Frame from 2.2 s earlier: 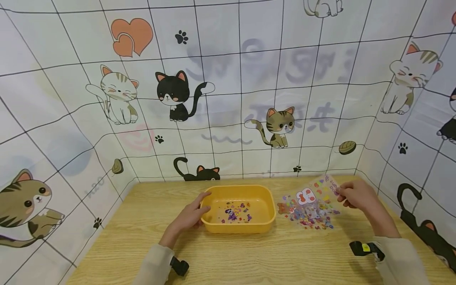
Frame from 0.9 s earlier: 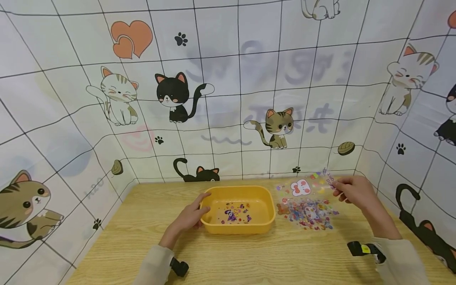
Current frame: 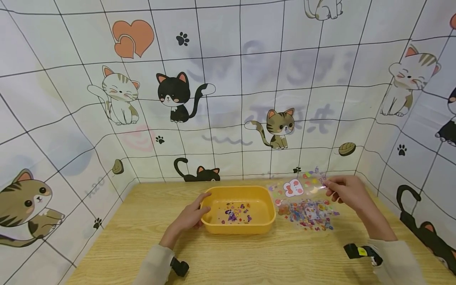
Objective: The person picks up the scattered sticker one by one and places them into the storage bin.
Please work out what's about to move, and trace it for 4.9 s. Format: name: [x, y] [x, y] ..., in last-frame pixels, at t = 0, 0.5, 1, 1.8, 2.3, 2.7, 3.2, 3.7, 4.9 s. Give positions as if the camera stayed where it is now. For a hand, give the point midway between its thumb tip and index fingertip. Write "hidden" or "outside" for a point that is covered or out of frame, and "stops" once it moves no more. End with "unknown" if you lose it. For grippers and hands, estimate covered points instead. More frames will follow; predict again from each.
clear sticker sheet with white and red bunny: [298, 188] [291, 189] [286, 186] [270, 186] [264, 188] [257, 193] [250, 192] [246, 193] [234, 199]
right hand: [327, 183] [320, 183] [315, 182] [298, 180] [290, 182] [284, 186] [276, 189] [269, 187] [250, 187]

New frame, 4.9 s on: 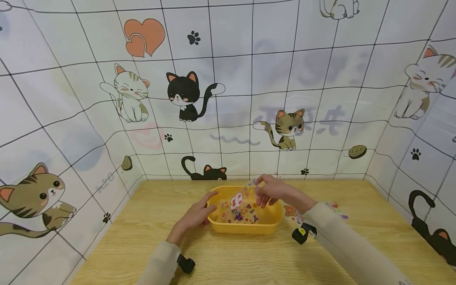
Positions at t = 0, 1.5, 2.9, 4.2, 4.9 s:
clear sticker sheet with white and red bunny: [241, 199] [241, 211] stops
right hand: [258, 187] [260, 206] [257, 215] [256, 215] [255, 209]

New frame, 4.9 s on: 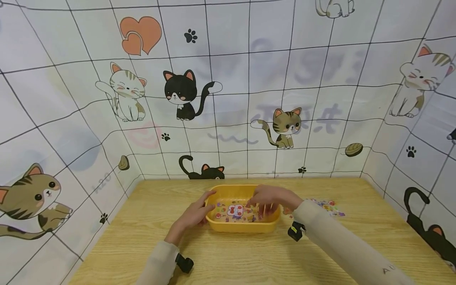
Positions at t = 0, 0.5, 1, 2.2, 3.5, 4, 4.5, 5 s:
right hand: [253, 207] [265, 201] [294, 196] [326, 206] [326, 216] [326, 215] [324, 211] [325, 216]

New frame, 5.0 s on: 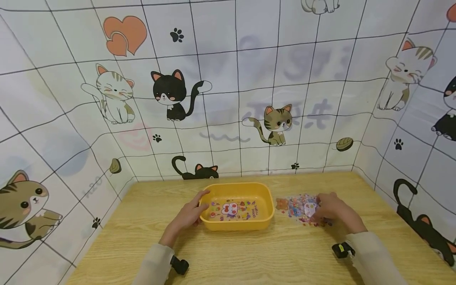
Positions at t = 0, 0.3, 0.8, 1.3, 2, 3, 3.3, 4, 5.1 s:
clear sticker sheet with brown and white bears: [301, 207] [301, 208] [303, 209] [303, 209] [303, 206] [301, 196] [301, 193] [303, 187] [302, 183]
right hand: [317, 211] [319, 208] [326, 202] [328, 197] [327, 192] [322, 179] [323, 176] [328, 171] [329, 167]

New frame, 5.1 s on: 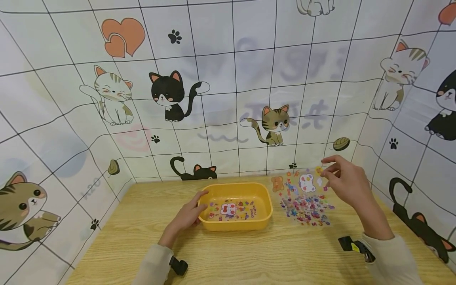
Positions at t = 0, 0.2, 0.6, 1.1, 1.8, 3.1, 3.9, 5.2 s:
clear sticker sheet with brown and white bears: [299, 183] [299, 182] [297, 183] [295, 184] [293, 184] [289, 184] [281, 187] [256, 190]
right hand: [325, 166] [325, 166] [323, 166] [322, 167] [319, 167] [315, 166] [305, 171] [273, 169]

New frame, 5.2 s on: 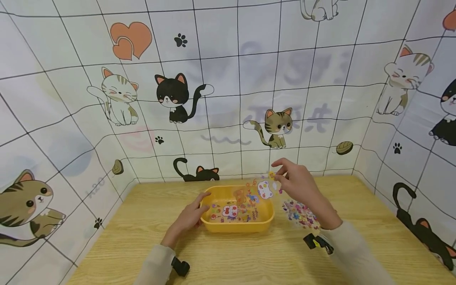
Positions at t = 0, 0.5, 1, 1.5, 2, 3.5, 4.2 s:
clear sticker sheet with brown and white bears: [258, 192] [244, 193] [234, 199] [230, 201] [230, 204] [235, 209] [235, 211]
right hand: [275, 171] [259, 174] [250, 178] [245, 179] [247, 185] [255, 190] [256, 196]

